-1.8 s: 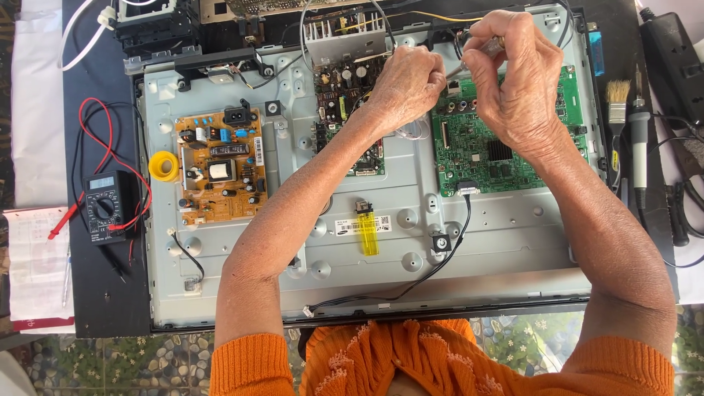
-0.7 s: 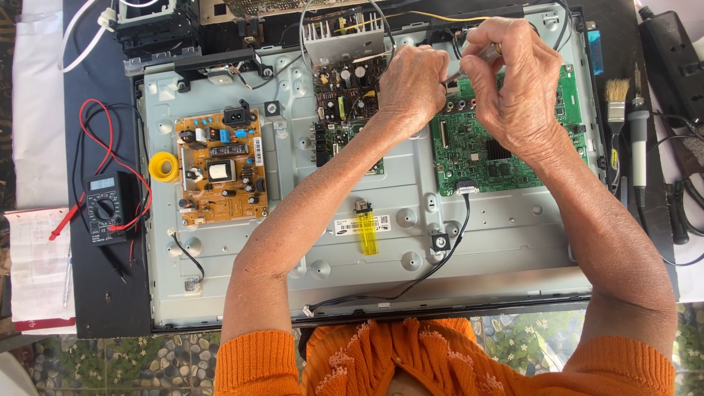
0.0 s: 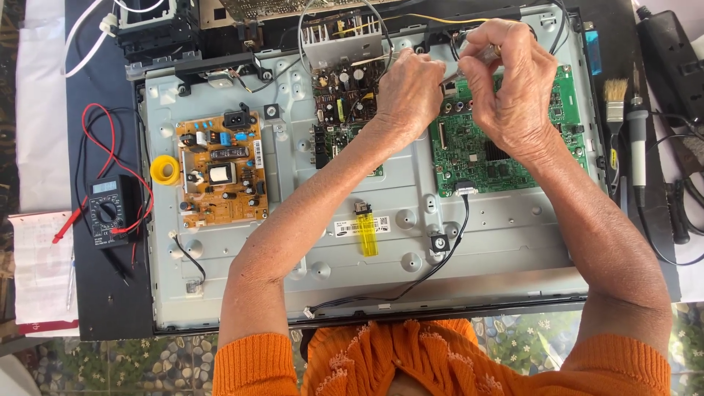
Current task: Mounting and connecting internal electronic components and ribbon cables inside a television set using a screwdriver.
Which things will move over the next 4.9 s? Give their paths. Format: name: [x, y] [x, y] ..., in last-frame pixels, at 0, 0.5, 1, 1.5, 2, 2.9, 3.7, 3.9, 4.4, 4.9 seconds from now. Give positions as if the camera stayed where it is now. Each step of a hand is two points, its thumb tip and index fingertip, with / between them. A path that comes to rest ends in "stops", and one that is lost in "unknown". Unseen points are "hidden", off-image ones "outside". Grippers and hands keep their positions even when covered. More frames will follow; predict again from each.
clear-handled screwdriver with brass cap: [471, 66] [466, 62] [471, 57] [505, 46] [496, 52] [487, 86] stops
left hand: [423, 80]/[429, 89] [422, 82]/[427, 88] [420, 87]/[424, 89] [415, 82]/[421, 92] [422, 73]/[431, 79] [425, 87]/[436, 74] [413, 78]/[433, 79] [411, 75]/[428, 79] [411, 68]/[422, 80] [421, 83]/[431, 91]
right hand: [470, 49]/[474, 41] [466, 47]/[467, 35] [467, 44]/[470, 29] [510, 25]/[522, 12] [501, 33]/[511, 18] [461, 82]/[467, 79] [463, 84]/[469, 82] [466, 81]/[472, 80] stops

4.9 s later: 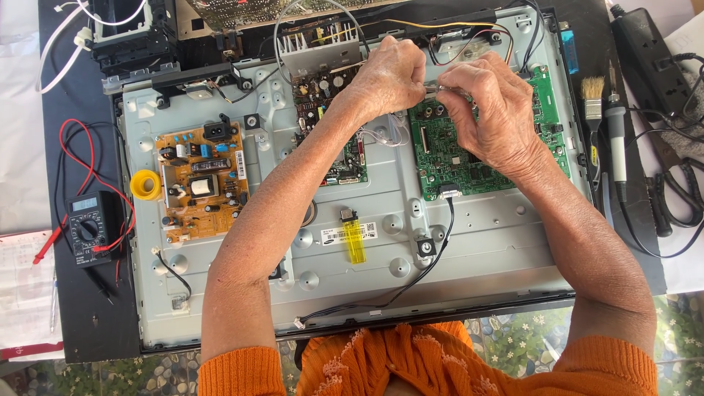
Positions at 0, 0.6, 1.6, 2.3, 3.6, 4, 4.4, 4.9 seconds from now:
clear-handled screwdriver with brass cap: [462, 86] [461, 87] [451, 72] [453, 58] [452, 50] [453, 48] [447, 56] [428, 57]
left hand: [402, 88]/[412, 96] [403, 89]/[414, 93] [411, 93]/[413, 81] [405, 94]/[415, 87] [407, 94]/[416, 92] [406, 95]/[415, 93] [398, 96]/[409, 94] [413, 76]/[409, 82]
right hand: [442, 83]/[449, 81] [441, 82]/[448, 80] [449, 59]/[453, 50] [448, 46]/[458, 30] [460, 51]/[452, 21] [449, 35]/[452, 4] [446, 47]/[455, 24] [429, 51]/[421, 31]

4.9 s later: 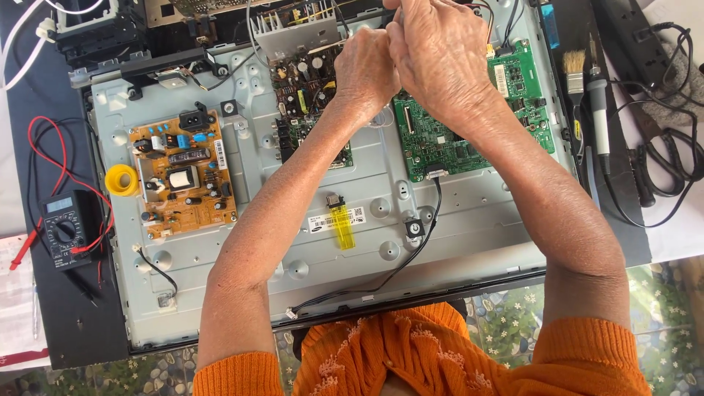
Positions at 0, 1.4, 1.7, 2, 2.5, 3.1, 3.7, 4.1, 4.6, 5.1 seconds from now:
clear-handled screwdriver with brass cap: [405, 27] [437, 26] [439, 25] [435, 29] [431, 34] [424, 40] [428, 24] [422, 28] [420, 25] [415, 31]
left hand: [393, 55]/[389, 60] [380, 64]/[389, 81] [381, 66]/[385, 79] [381, 64]/[381, 78] [381, 68]/[375, 77] [383, 67]/[374, 78] [383, 67]/[377, 82] [391, 63]/[379, 79] [409, 61]/[375, 76] [411, 65]/[377, 84]
right hand: [406, 22]/outside [429, 11]/outside [434, 13]/outside [427, 17]/outside [422, 22]/[429, 3] [419, 24]/[428, 10] [424, 21]/outside [411, 16]/outside [416, 15]/outside [414, 20]/outside

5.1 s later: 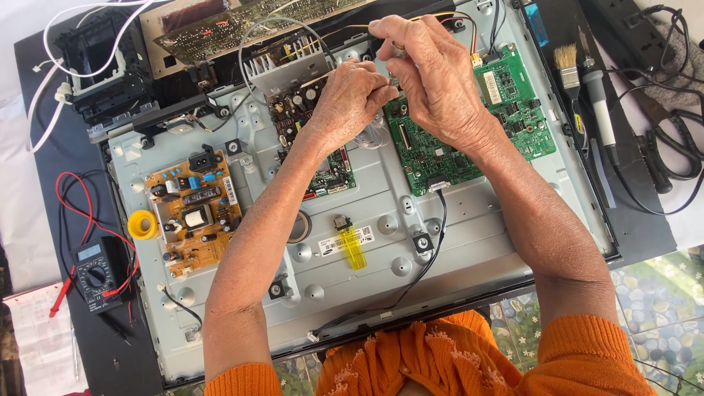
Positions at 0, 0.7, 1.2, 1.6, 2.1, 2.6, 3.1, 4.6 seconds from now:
clear-handled screwdriver with brass cap: [394, 64] [401, 60] [403, 60] [403, 57] [406, 58] [408, 57] [406, 57] [405, 64]
left hand: [399, 86]/[369, 108] [378, 90]/[361, 98] [376, 91]/[366, 102] [377, 89]/[365, 107] [379, 108]/[383, 99] [382, 93]/[380, 99] [382, 96]/[386, 99] [374, 94]/[387, 104]
right hand: [392, 53]/[376, 28] [396, 53]/[389, 26] [399, 51]/[392, 28] [398, 50]/[392, 28] [401, 50]/[396, 27] [402, 50]/[398, 27] [396, 52]/[396, 29] [395, 64]/[389, 51]

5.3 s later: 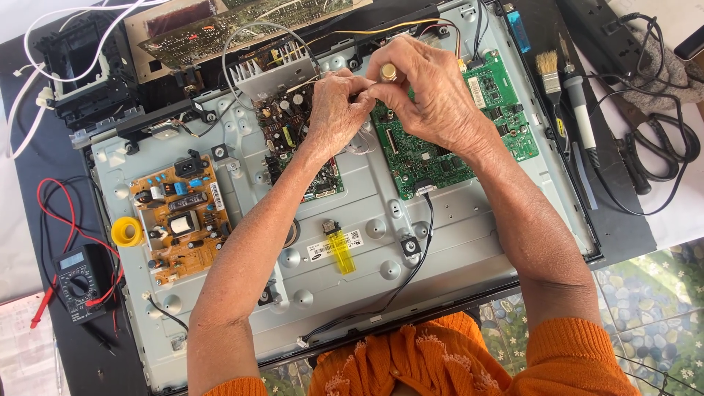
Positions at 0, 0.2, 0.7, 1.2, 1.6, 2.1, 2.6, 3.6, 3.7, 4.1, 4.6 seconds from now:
left hand: [363, 98]/[376, 107] [362, 97]/[359, 112] [361, 100]/[362, 110] [362, 99]/[380, 99] [362, 99]/[367, 112] [361, 100]/[378, 98] [364, 97]/[360, 110] [362, 98]/[377, 100] [362, 101]/[360, 110] [362, 100]/[359, 112] [362, 98]/[381, 94]
right hand: [368, 82]/[372, 78] [367, 76]/[382, 66] [366, 77]/[387, 46] [390, 63]/[376, 47] [380, 81]/[364, 65] [374, 74]/[364, 39] [366, 74]/[385, 62] [374, 74]/[363, 44] [363, 83]/[371, 65] [376, 85]/[373, 56] [387, 80]/[355, 50]

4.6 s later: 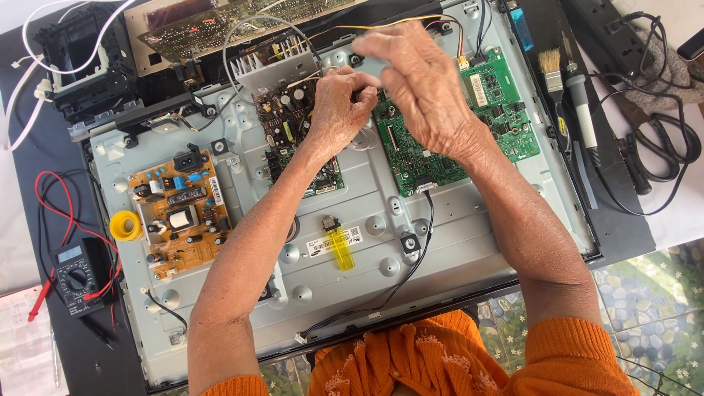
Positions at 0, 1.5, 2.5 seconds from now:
left hand: [364, 93]/[383, 90] [379, 77]/[378, 83] [393, 84]/[397, 64]
right hand: [391, 74]/[358, 44] [357, 75]/[375, 69] [374, 73]/[364, 61]

